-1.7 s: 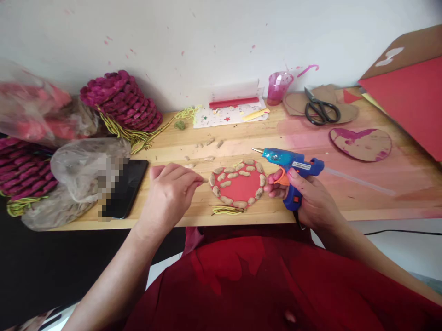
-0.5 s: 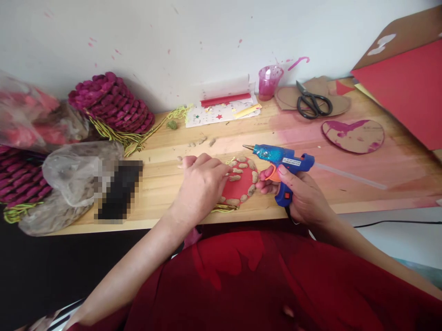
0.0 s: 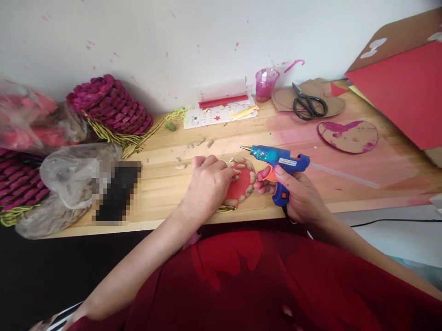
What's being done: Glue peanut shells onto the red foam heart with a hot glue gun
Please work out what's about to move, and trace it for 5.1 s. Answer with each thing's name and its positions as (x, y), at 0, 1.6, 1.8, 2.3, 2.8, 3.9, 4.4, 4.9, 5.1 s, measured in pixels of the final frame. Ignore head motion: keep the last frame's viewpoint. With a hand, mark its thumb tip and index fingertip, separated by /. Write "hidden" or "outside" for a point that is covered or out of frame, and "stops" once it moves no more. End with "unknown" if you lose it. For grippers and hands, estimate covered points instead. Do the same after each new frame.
blue hot glue gun: (279, 162) (277, 197) (273, 198) (270, 197) (271, 195) (273, 194) (277, 196) (275, 202) (273, 202)
left hand: (233, 174)/(232, 181) (207, 193)/(207, 190) (207, 195)/(207, 191) (209, 195)/(209, 192) (210, 194)/(212, 191) (210, 193)/(211, 190) (203, 190)/(206, 188) (199, 189)/(202, 189) (199, 189)/(202, 190)
right hand: (272, 166)/(266, 176) (265, 213)/(265, 228) (263, 215)/(260, 227) (261, 213)/(260, 225) (261, 211)/(263, 226) (263, 209)/(266, 225) (264, 212)/(264, 224) (263, 218)/(261, 228) (260, 219)/(261, 231)

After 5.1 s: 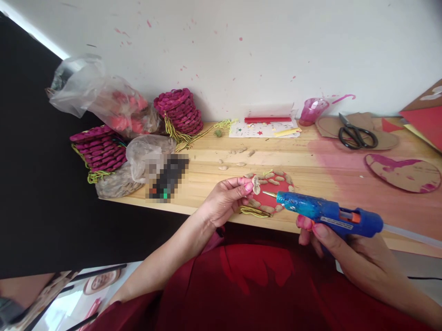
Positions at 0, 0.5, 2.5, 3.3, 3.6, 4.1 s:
blue hot glue gun: (326, 213) (321, 213) (319, 213) (330, 182) stops
peanut shell: (256, 186) (255, 185) (260, 184) (275, 187) stops
left hand: (258, 186)/(253, 189) (255, 186)/(252, 189) (262, 185)/(256, 189) (274, 186)/(274, 189) stops
right hand: (312, 225)/(306, 239) (310, 226)/(302, 234) (311, 222)/(312, 230) (325, 183)/(312, 192) (323, 184)/(311, 190) (321, 184)/(308, 185)

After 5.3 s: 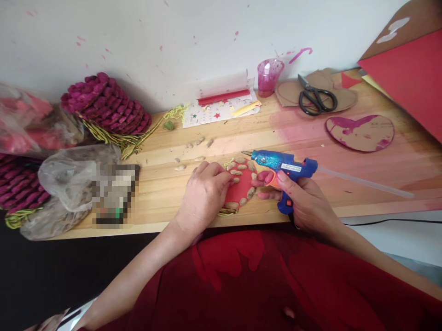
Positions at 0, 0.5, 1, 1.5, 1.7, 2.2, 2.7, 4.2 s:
blue hot glue gun: (285, 166) (284, 166) (260, 166) (253, 168) stops
left hand: (230, 178)/(234, 181) (232, 175)/(232, 187) (228, 178)/(228, 184) (221, 189)/(224, 188) (171, 213)/(178, 208) (115, 227)/(86, 213) (120, 223)/(82, 213) (142, 214)/(108, 204)
right hand: (274, 172)/(268, 179) (276, 171)/(267, 176) (250, 171)/(243, 174) (243, 172)/(236, 172) (244, 173)/(237, 174) (240, 173)/(238, 175) stops

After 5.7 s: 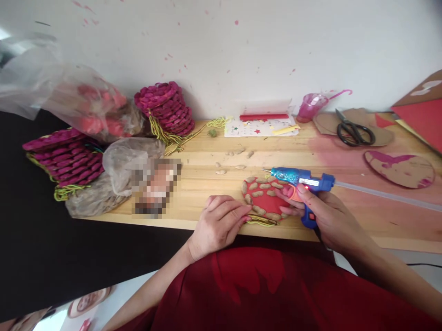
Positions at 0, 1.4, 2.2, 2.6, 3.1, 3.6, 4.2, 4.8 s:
left hand: (244, 218)/(251, 209) (178, 169)/(156, 147) (176, 170)/(158, 146) stops

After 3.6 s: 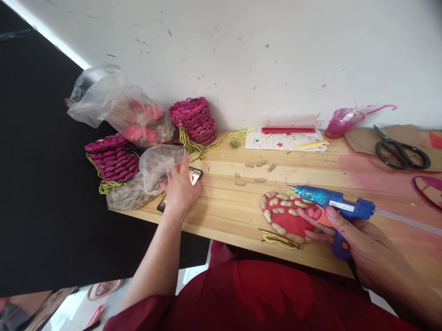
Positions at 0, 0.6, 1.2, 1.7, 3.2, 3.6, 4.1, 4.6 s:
blue hot glue gun: (334, 203) (335, 202) (335, 203) (335, 203) (386, 205) (372, 203) stops
left hand: (197, 180)/(185, 155) (197, 179)/(183, 155) (197, 180)/(184, 156) (277, 237)/(283, 231) (316, 252)/(305, 215) (314, 247)/(301, 220) (313, 247)/(301, 218) (318, 257)/(301, 220)
right hand: (315, 208)/(308, 205) (317, 208)/(310, 208) (318, 207)/(312, 207) (316, 206)/(306, 199) (371, 208)/(355, 211) (357, 209)/(349, 213) (348, 212)/(352, 214) (347, 213)/(354, 216)

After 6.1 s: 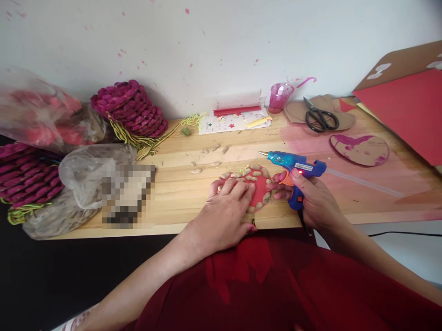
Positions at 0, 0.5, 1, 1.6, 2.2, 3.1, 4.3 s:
left hand: (255, 223)/(256, 187) (253, 214)/(256, 188) (267, 237)/(255, 186) (273, 229)/(254, 189) (272, 237)/(256, 189) (270, 236)/(255, 188) (271, 231)/(257, 186)
right hand: (287, 170)/(285, 177) (288, 170)/(282, 176) (285, 173)/(280, 176) (279, 179)/(281, 175) (281, 174)/(282, 179) (286, 171)/(281, 178) (287, 171)/(281, 178)

